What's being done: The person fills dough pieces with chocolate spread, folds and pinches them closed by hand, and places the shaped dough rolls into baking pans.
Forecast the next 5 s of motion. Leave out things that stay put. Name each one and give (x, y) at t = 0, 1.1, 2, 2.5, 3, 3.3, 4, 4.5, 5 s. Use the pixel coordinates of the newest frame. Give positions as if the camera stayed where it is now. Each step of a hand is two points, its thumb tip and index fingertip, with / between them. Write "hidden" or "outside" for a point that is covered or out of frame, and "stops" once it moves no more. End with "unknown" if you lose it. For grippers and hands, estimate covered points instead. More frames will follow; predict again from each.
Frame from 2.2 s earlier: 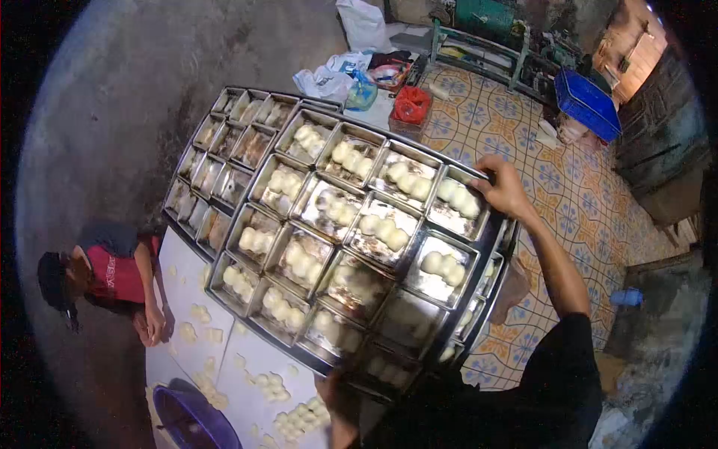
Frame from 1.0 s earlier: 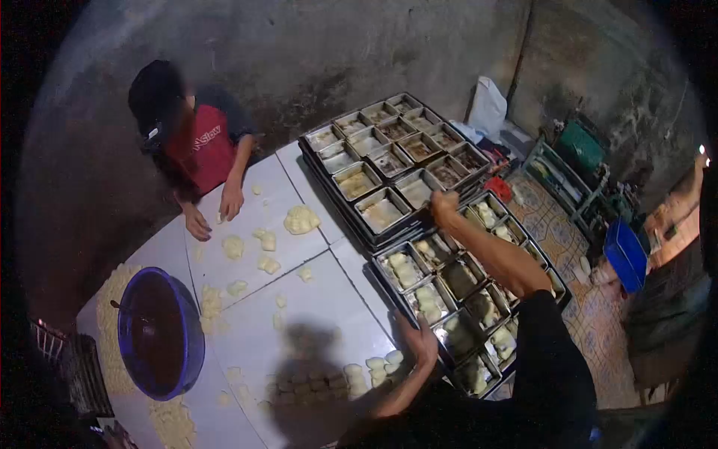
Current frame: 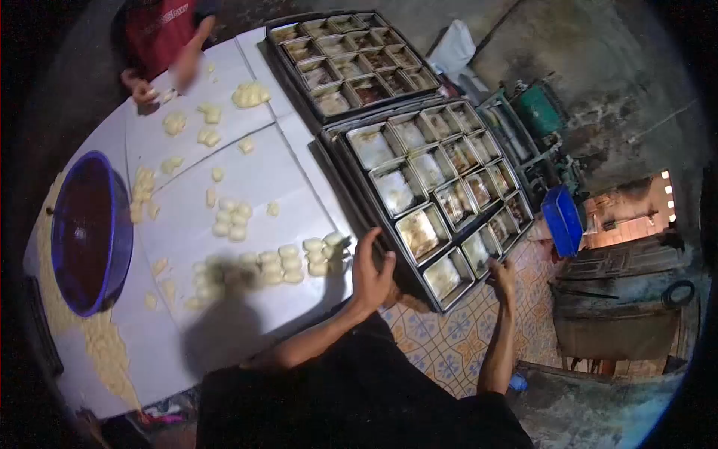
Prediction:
row of dough rolls: (335, 253) (400, 320) (431, 290) (443, 278) stops
row of dough rolls: (315, 257) (315, 257) (438, 251) (413, 236) (416, 233) stops
row of dough rolls: (292, 264) (292, 264) (292, 264) (292, 264) (292, 264) (292, 264) (288, 262) (344, 255) (391, 189)
left hand: (388, 254)/(374, 229) (340, 251)/(311, 229) (443, 287)/(431, 252) (268, 297)/(265, 285) (236, 284)/(239, 275) (217, 284)/(221, 275) (250, 291)/(247, 275) (216, 284)/(224, 276) (199, 315)/(194, 314)
right hand: (491, 262)/(493, 261) (419, 303)/(398, 286) (452, 264)/(452, 236) (428, 244)/(421, 216) (422, 244)/(418, 220) (447, 285)/(449, 265) (298, 272)/(301, 244) (357, 239)/(338, 232) (394, 206)/(396, 174)

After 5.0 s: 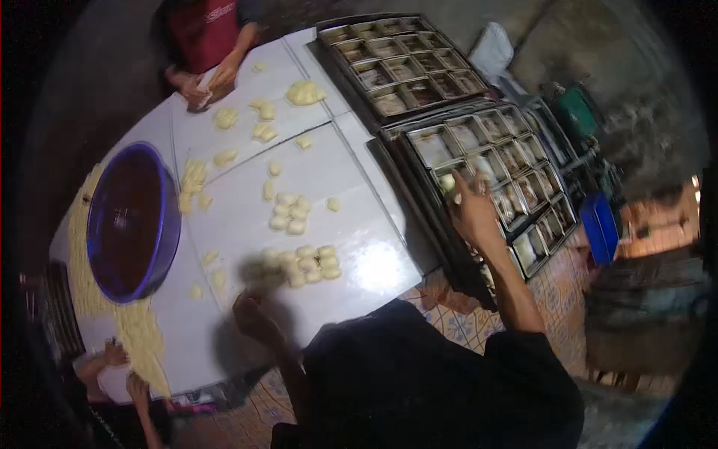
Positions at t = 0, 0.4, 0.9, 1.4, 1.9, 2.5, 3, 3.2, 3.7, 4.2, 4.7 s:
row of dough rolls: (329, 262) (327, 263) (413, 195) (429, 145) stops
row of dough rolls: (309, 265) (309, 265) (309, 265) (309, 265) (305, 265) (440, 177) (467, 133) stops
row of dough rolls: (292, 269) (292, 269) (292, 269) (292, 269) (292, 269) (292, 269) (292, 269) (292, 269) (292, 269) (287, 270) (469, 187)
left hand: (248, 307)/(242, 306) (243, 335)/(236, 337) (237, 325)/(229, 328) (237, 331)/(234, 333) (238, 330)/(238, 330) (235, 326)/(235, 326) (234, 324)/(236, 325) (234, 327)/(234, 326) (238, 325)/(232, 325) (242, 327)/(237, 329) (235, 315)/(230, 317)
right hand: (456, 203)/(459, 173) (333, 281)/(320, 258) (419, 212)/(405, 169) (445, 150)/(441, 124) (313, 286)/(295, 258) (450, 171)/(429, 141) (466, 138)/(475, 107) (474, 144)/(471, 121) (431, 151)/(426, 143) (292, 290)/(277, 274) (464, 195)/(468, 172)

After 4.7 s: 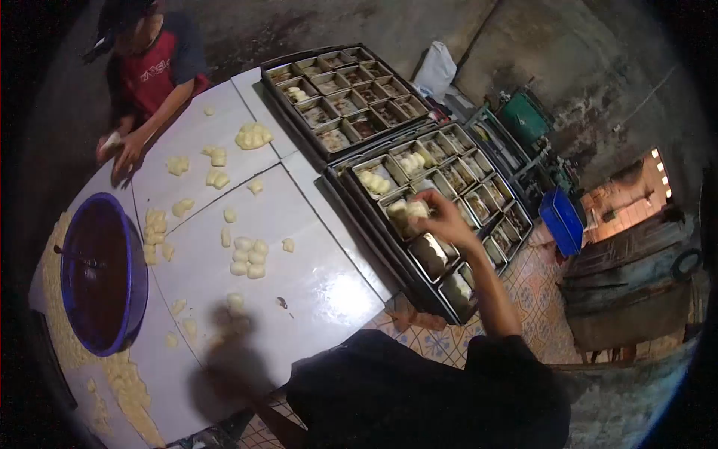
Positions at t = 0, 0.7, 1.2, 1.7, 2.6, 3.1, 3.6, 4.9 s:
row of dough rolls: (415, 212) (433, 194) stops
row of dough rolls: (238, 311) (238, 311) (267, 344) (454, 223) stops
row of dough rolls: (224, 319) (224, 319) (224, 319) (224, 319) (226, 325) (475, 253) (484, 261) (484, 261)
row of dough rolls: (257, 259) (257, 259) (257, 259) (257, 259) (257, 259) (257, 259) (257, 259) (502, 234)
left hand: (212, 360)/(207, 363) (214, 367)/(214, 369) (209, 361)/(211, 366) (214, 325)/(213, 330) (206, 357)/(207, 358) (201, 343)/(202, 342) (208, 343)/(203, 343) (201, 342)/(199, 340)
right hand: (410, 221)/(412, 199) (261, 330)/(244, 303) (264, 354)/(251, 342) (451, 223)/(455, 213) (229, 343)/(221, 331) (465, 261)/(472, 238) (431, 239)/(435, 226) (503, 238)/(518, 220)

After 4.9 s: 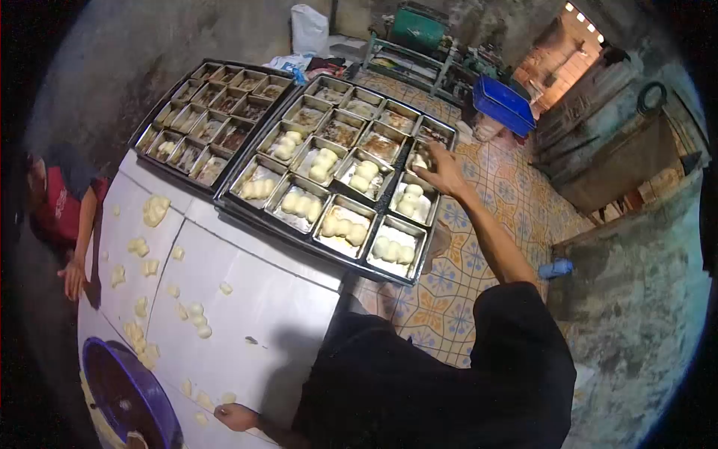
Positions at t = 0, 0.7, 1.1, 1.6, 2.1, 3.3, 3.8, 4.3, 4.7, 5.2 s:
row of dough rolls: (200, 320) (195, 326) (249, 325) (371, 148) (377, 146) stops
dough piece: (228, 398) (228, 398) (228, 398) (228, 398) hidden (269, 356) (282, 358) (256, 344) (133, 409) (173, 410)
left hand: (219, 407)/(218, 406) (226, 413)/(226, 413) (223, 412)/(223, 411) (221, 411)/(219, 408) (223, 395)/(212, 398) (261, 370)/(252, 358) (279, 368)/(264, 353) (268, 355)/(264, 345) (119, 406)/(132, 402) (149, 419)/(161, 403)
right hand: (420, 167)/(428, 139) (199, 345)/(185, 328) (250, 341)/(230, 320) (364, 147)/(379, 131) (210, 329)/(196, 322) (266, 364)/(253, 358) (280, 383)/(253, 356) (279, 326)/(272, 310) (234, 348)/(232, 338) (208, 386)/(207, 378)

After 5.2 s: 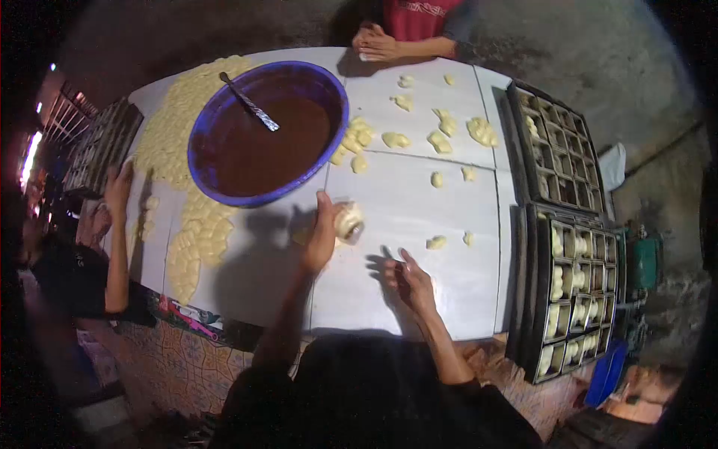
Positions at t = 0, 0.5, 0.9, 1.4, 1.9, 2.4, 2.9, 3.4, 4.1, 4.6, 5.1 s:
dough piece: (348, 221) (402, 294) (401, 316) (408, 282) hidden hidden hidden hidden (411, 285) hidden hidden
dough piece: (436, 242) (436, 242) (436, 242) (436, 242) (397, 279) (404, 273) (311, 157) (381, 261) (404, 314) (403, 296) (402, 275)
dough piece: (334, 242) (334, 242) (334, 242) (334, 242) (334, 242) (334, 242) (334, 242) (334, 242) (334, 242) (334, 242) (352, 276)
left hand: (328, 191)/(352, 204) (403, 305)/(403, 292) (401, 311)/(392, 290) (375, 288)/(376, 278) (393, 289)/(392, 271) (341, 277)/(399, 262) (312, 130)/(302, 156) (381, 267)/(381, 255) (402, 305)/(400, 284) (325, 276)/(325, 274) (339, 283)/(335, 265)
right hand: (406, 264)/(398, 253) (411, 304)/(407, 290) (407, 308)/(405, 295) (417, 280)/(426, 252) (399, 289)/(398, 274) (400, 292)/(401, 243) (399, 265)/(410, 232) (390, 283)/(389, 266) (405, 305)/(400, 290) (390, 259)/(386, 245) (347, 281)/(342, 265)

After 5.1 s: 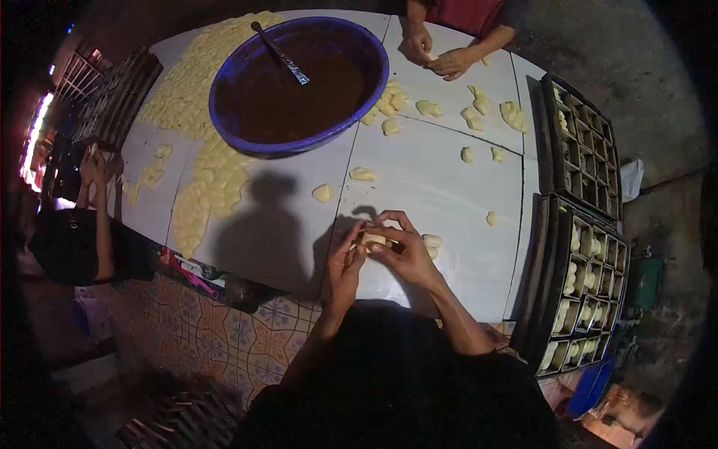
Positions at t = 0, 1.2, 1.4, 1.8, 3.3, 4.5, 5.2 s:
dough piece: (374, 240) (400, 189) (408, 215) (426, 254) hidden hidden hidden
dough piece: (468, 155) (468, 155) (468, 155) (468, 155) (420, 230) (392, 176) (432, 254)
left hand: (362, 245)/(360, 226) (345, 137)/(392, 157) (404, 203)/(409, 198) (430, 254)/(426, 250) (418, 229)/(416, 215) (362, 136)/(401, 154) (434, 260)/(436, 253)
right hand: (373, 242)/(369, 225) (419, 207)/(406, 197) (417, 228)/(418, 215) (430, 259)/(430, 245) (427, 223)/(422, 212) (426, 205)/(412, 196) (443, 257)/(439, 250)

